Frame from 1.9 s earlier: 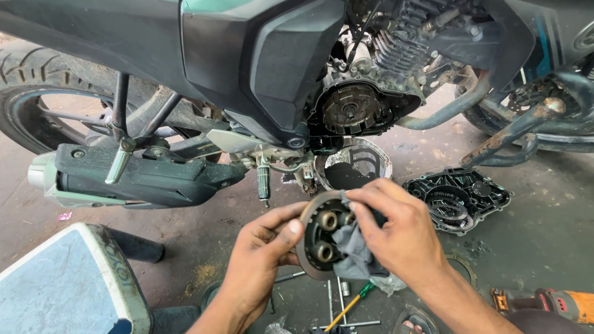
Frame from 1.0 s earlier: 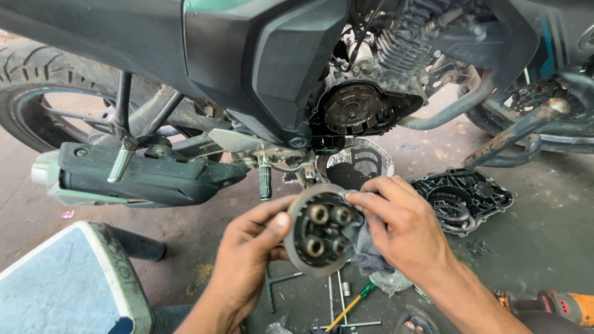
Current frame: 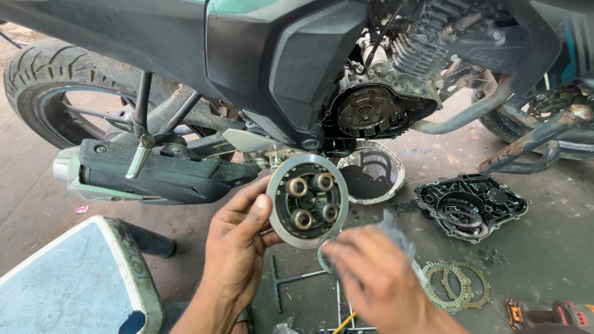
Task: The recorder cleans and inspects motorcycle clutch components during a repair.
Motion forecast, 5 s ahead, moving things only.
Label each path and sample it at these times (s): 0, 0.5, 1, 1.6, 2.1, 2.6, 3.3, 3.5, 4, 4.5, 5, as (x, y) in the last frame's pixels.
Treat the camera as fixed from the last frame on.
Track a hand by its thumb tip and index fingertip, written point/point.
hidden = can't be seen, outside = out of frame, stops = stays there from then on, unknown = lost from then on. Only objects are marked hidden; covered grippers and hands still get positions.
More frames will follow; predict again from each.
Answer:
round metal clutch pressure plate: (307, 201) (341, 228) (343, 228) (338, 226) (335, 220) (328, 215) (332, 217) (333, 216) (336, 219) (328, 214) (340, 224)
grey cloth rag: (385, 239) (363, 262) (361, 270) (381, 255) (363, 258) (369, 251) (365, 268) (358, 282) (366, 270) (363, 274) (348, 289)
left hand: (265, 195)/(279, 178) (312, 220)/(322, 203) (318, 219)/(327, 204) (307, 215)/(318, 200) (304, 212)/(314, 195) (295, 206)/(305, 189) (299, 207)/(308, 191) (302, 209)/(310, 191) (303, 210)/(312, 192) (296, 207)/(305, 190) (311, 215)/(319, 197)
right hand: (345, 259)/(333, 242) (364, 231)/(358, 214) (365, 237)/(356, 219) (384, 214)/(381, 199) (371, 227)/(368, 213) (382, 228)/(377, 213) (368, 243)/(361, 226) (358, 249)/(352, 233) (364, 243)/(356, 228) (363, 247)/(358, 233) (349, 252)/(343, 235)

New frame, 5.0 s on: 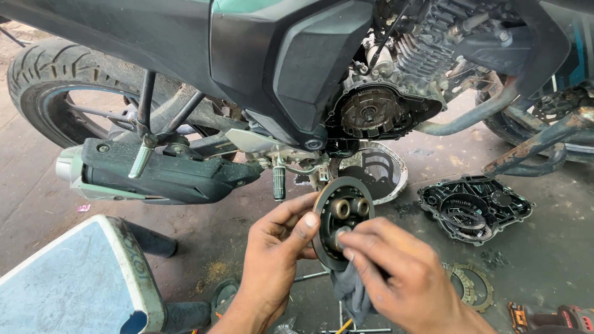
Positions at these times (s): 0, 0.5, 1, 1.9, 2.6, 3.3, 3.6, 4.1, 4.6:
round metal clutch pressure plate: (343, 224) (341, 222) (340, 221) (354, 251) (327, 212) (338, 218) (317, 201) (328, 208) (346, 223)
grey cloth rag: (351, 288) (360, 288) (363, 285) (383, 277) (364, 263) (334, 288) (360, 279) (396, 248) (378, 279)
left hand: (314, 215)/(322, 197) (315, 215)/(321, 197) (313, 213)/(321, 197) (344, 239)/(352, 222) (297, 208)/(306, 190) (319, 219)/(318, 200) (281, 198)/(290, 182) (275, 201)/(292, 185) (310, 219)/(318, 197)
right hand: (352, 251)/(347, 235) (357, 251)/(353, 235) (359, 253)/(354, 239) (374, 232)/(364, 217) (370, 233)/(367, 221) (340, 262)/(335, 246) (362, 246)/(356, 232) (404, 210)/(404, 195) (370, 237)/(371, 214)

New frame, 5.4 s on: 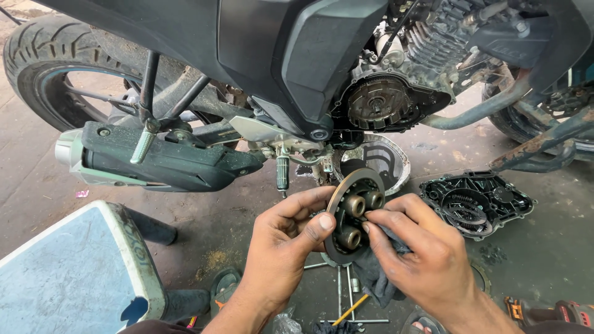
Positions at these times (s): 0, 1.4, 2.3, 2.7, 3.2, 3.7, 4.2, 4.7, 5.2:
round metal clutch pressure plate: (354, 216) (354, 218) (362, 257) (327, 207) (325, 195) (321, 198) (333, 208) (301, 222) (300, 233)
grey cloth rag: (376, 269) (380, 274) (392, 185) (372, 246) (315, 274) (376, 231) (359, 266) (354, 264) (361, 280)
left hand: (330, 216)/(335, 192) (330, 215)/(335, 193) (339, 223)/(350, 216) (288, 191)/(302, 180) (289, 194)/(296, 176) (275, 192)/(287, 176) (291, 195)/(303, 191) (255, 185)/(308, 174) (254, 184)/(329, 171)
right hand: (372, 226)/(372, 210) (372, 228)/(371, 213) (375, 231)/(359, 214) (369, 228)/(359, 213) (335, 280)/(320, 264) (379, 213)/(374, 199) (378, 217)/(369, 198) (368, 243)/(357, 219) (386, 270)/(376, 252)

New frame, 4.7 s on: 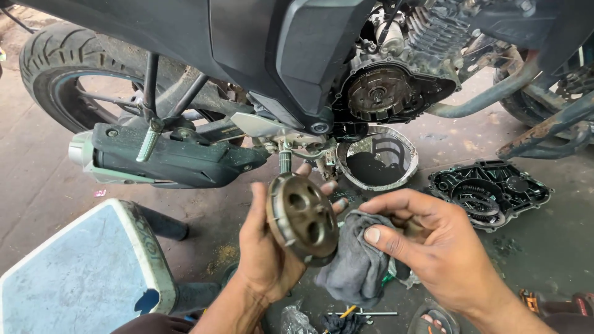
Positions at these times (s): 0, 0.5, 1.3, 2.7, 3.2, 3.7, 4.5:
round metal clutch pressure plate: (303, 219) (301, 230) (316, 232) (325, 237) (313, 225) (309, 222) (324, 231)
grey cloth rag: (357, 260) (364, 276) (338, 269) (351, 263) (357, 246) (377, 243) (366, 259)
left hand: (257, 184)/(310, 171) (254, 182)/(330, 168) (298, 198)/(333, 183) (307, 195)/(339, 186) (295, 187)/(323, 176) (292, 186)/(318, 173) (317, 197)/(334, 179)
right hand: (370, 238)/(360, 215) (390, 266)/(379, 248) (343, 243)/(336, 225) (353, 235)/(348, 222) (367, 231)/(370, 202) (395, 215)/(387, 196) (371, 234)/(368, 213)

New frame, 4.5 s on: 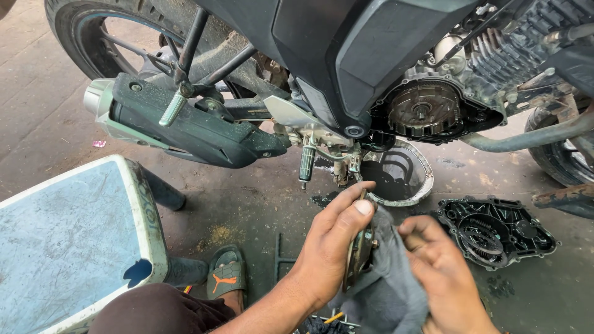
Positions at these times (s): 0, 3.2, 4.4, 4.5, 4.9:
round metal clutch pressure plate: (360, 243) (406, 244) (350, 238) (353, 237) (386, 238)
grey cloth rag: (390, 278) hidden (441, 296) (429, 301) (393, 318)
left hand: (363, 207)/(376, 189) (410, 241)/(425, 221) (318, 176)/(387, 171) (331, 183)/(373, 174) (363, 198)/(364, 217)
right hand: (399, 254)/(400, 231) (397, 262)/(404, 243) (479, 235)/(467, 229) (459, 238)/(451, 229) (421, 244)/(413, 230)

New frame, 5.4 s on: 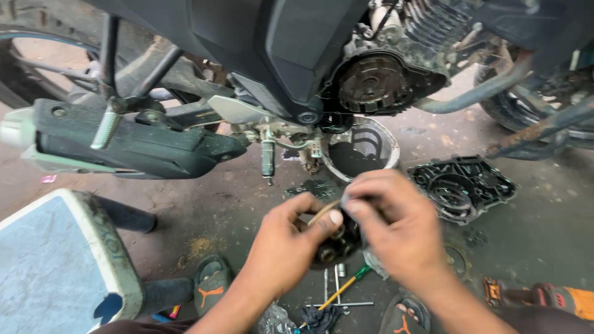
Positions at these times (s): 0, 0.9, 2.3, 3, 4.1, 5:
round metal clutch pressure plate: (336, 237) (294, 181) (396, 155) (343, 236) (349, 232) (352, 226)
grey cloth rag: (357, 223) (305, 312) (361, 254) (293, 262) (298, 243) (300, 245)
left hand: (334, 215)/(325, 221) (255, 163)/(265, 174) (366, 256)/(374, 238) (306, 207)/(317, 202) (310, 225)/(322, 200) (312, 227)/(324, 195)
right hand: (360, 201)/(360, 189) (293, 274)/(300, 266) (405, 177)/(402, 175) (364, 259)/(358, 256) (368, 261)/(364, 248) (370, 257)/(366, 249)

